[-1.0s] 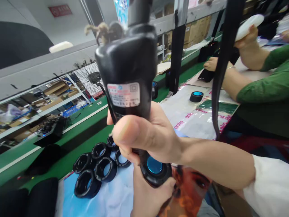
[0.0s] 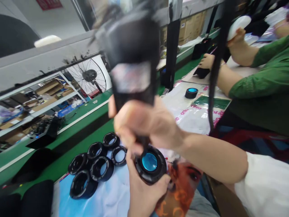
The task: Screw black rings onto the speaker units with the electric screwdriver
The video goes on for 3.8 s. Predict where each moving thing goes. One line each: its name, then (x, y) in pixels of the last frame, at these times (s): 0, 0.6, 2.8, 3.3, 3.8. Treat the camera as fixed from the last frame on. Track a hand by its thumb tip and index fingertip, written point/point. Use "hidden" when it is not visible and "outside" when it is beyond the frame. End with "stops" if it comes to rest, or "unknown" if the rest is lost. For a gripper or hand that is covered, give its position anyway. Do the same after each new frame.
black electric screwdriver: (134, 78) (154, 103) hidden hidden (155, 89)
black cylindrical speaker with blue end: (150, 163) (148, 165) hidden (63, 159) (63, 159)
black cylindrical speaker with blue end: (126, 99) (126, 99) (126, 99) (113, 110) (80, 204)
right hand: (113, 116)/(111, 118) (143, 94)/(150, 104) unknown

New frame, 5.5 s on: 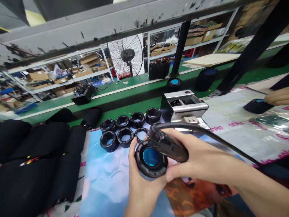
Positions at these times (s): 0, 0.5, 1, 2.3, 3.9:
black electric screwdriver: (168, 145) (159, 156) (159, 153) (264, 78) hidden
black cylindrical speaker with blue end: (151, 160) (148, 163) (148, 161) (172, 153) (170, 152)
left hand: (172, 167)/(136, 140) (171, 174)/(139, 144) (169, 172)/(139, 144) (199, 156)/(177, 132) (199, 156)/(179, 130)
right hand: (165, 174)/(150, 137) (163, 173)/(148, 144) (161, 170)/(148, 144) (266, 69)/(227, 85) unknown

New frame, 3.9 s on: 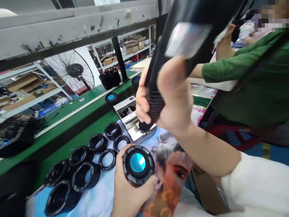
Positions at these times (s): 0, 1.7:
left hand: (149, 170)/(131, 147) (154, 174)/(138, 158)

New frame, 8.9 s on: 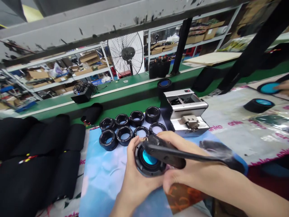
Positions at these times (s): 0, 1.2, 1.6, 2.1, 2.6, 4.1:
black electric screwdriver: (165, 152) (170, 151) (168, 154) (172, 155) (172, 156) outside
black cylindrical speaker with blue end: (150, 158) (151, 157) (151, 158) (152, 158) (152, 158) (162, 148)
left hand: (173, 177)/(139, 138) (172, 175)/(137, 138) (171, 176)/(138, 139) (169, 180)/(137, 139) (172, 181)/(138, 138) (174, 153)/(156, 132)
right hand: (161, 181)/(154, 144) (159, 179)/(149, 138) (157, 175)/(148, 145) (156, 174)/(152, 142) (155, 175)/(152, 142) outside/(257, 79)

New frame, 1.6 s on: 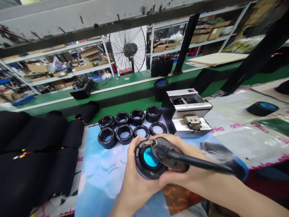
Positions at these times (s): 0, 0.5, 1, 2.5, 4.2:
black electric screwdriver: (169, 155) (174, 156) (174, 158) outside hidden
black cylindrical speaker with blue end: (151, 159) (152, 159) (152, 159) (163, 149) (183, 145)
left hand: (172, 179)/(138, 138) (170, 182)/(137, 138) (173, 183)/(138, 137) (175, 154)/(157, 132) (197, 154)/(174, 127)
right hand: (157, 177)/(148, 145) (156, 176)/(152, 142) (155, 176)/(152, 142) outside/(272, 80) outside/(269, 61)

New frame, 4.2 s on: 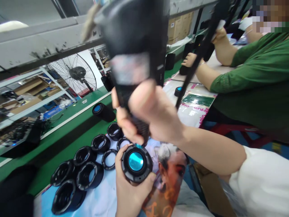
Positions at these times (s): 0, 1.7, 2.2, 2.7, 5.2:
black electric screwdriver: (133, 72) hidden (147, 74) (145, 102) hidden
black cylindrical speaker with blue end: (137, 163) (139, 167) (137, 162) (137, 163) (49, 144)
left hand: (149, 166)/(126, 147) (151, 170)/(130, 152) (150, 170)/(123, 146) (153, 172)/(127, 148) (78, 121)/(74, 118)

